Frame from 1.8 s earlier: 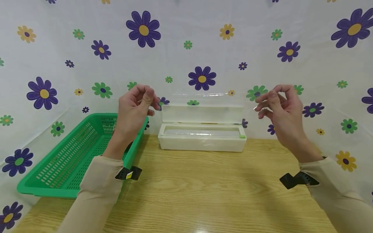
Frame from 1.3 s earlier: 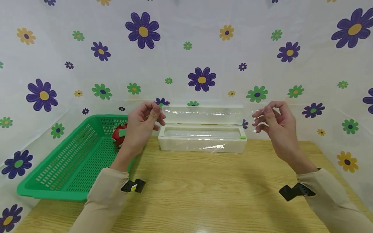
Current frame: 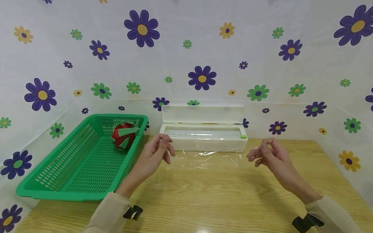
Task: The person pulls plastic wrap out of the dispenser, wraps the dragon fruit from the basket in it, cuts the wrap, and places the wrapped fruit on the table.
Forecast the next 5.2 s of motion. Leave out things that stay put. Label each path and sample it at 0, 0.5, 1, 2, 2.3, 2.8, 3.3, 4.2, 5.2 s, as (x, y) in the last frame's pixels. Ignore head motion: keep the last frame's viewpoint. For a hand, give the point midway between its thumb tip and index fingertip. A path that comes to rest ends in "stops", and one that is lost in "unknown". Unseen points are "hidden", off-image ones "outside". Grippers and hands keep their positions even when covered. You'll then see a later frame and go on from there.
clear plastic wrap sheet: (207, 149) (210, 161) (208, 171) (207, 181) stops
left hand: (166, 140) (176, 158) (182, 183) (177, 205) (176, 206) (175, 206) (170, 207) (155, 160) (147, 136)
right hand: (250, 145) (248, 166) (238, 185) (233, 204) (232, 203) (231, 202) (234, 201) (233, 190) (233, 193)

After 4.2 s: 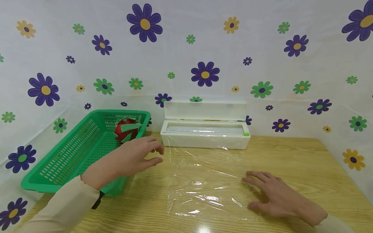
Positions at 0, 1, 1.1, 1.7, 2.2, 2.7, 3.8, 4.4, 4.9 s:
red and green dragon fruit: (127, 130) (127, 130) (127, 130) (127, 130) (127, 130) (129, 131) (116, 136) (109, 131) (113, 134)
left hand: (158, 157) (150, 132) (148, 130) (135, 125) (130, 128) (133, 129) (121, 133) (113, 131) (119, 132)

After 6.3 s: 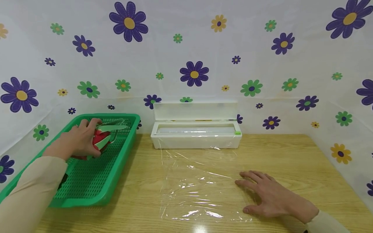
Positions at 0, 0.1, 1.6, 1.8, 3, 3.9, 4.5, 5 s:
red and green dragon fruit: (97, 138) (97, 138) (96, 131) (97, 131) (111, 130) (122, 131) (132, 134) (142, 137)
left hand: (101, 136) (101, 135) (99, 129) (99, 129) (111, 127) (121, 129) (130, 132) (140, 135)

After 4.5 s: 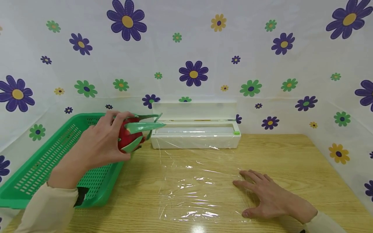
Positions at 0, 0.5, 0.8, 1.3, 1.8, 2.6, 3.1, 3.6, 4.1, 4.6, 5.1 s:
red and green dragon fruit: (130, 135) (141, 138) (144, 138) (151, 141) (163, 142) (175, 145) (187, 150) (197, 154) (200, 156) (201, 158) (202, 158)
left hand: (129, 133) (139, 136) (142, 137) (149, 139) (161, 141) (173, 145) (185, 149) (195, 152) (197, 153) (198, 155) (203, 157)

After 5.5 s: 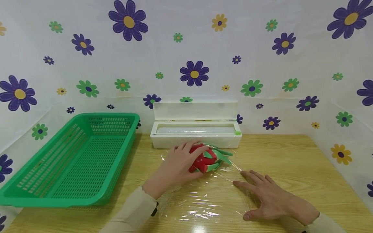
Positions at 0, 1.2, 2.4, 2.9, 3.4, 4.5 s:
clear plastic wrap sheet: (201, 181) (204, 179) (205, 173) (205, 165) (204, 162) (205, 161)
left hand: (199, 159) (165, 203) (168, 179) (166, 168) (164, 162) (165, 158)
right hand: (229, 192) (238, 194) (240, 194) (239, 174) (239, 162) (240, 163)

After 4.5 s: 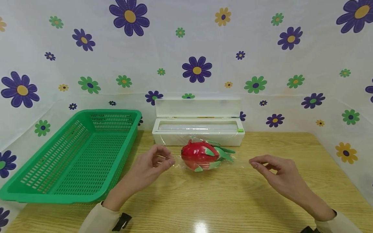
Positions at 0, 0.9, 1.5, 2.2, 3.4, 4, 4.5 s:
clear plastic wrap sheet: (207, 159) (206, 165) (206, 161) (209, 157) (209, 154) (209, 151) (210, 150)
left hand: (167, 155) (161, 179) (163, 157) (173, 135) (181, 134) (177, 127) (200, 132)
right hand: (243, 161) (243, 171) (244, 168) (244, 163) (241, 153) (240, 143) (235, 136)

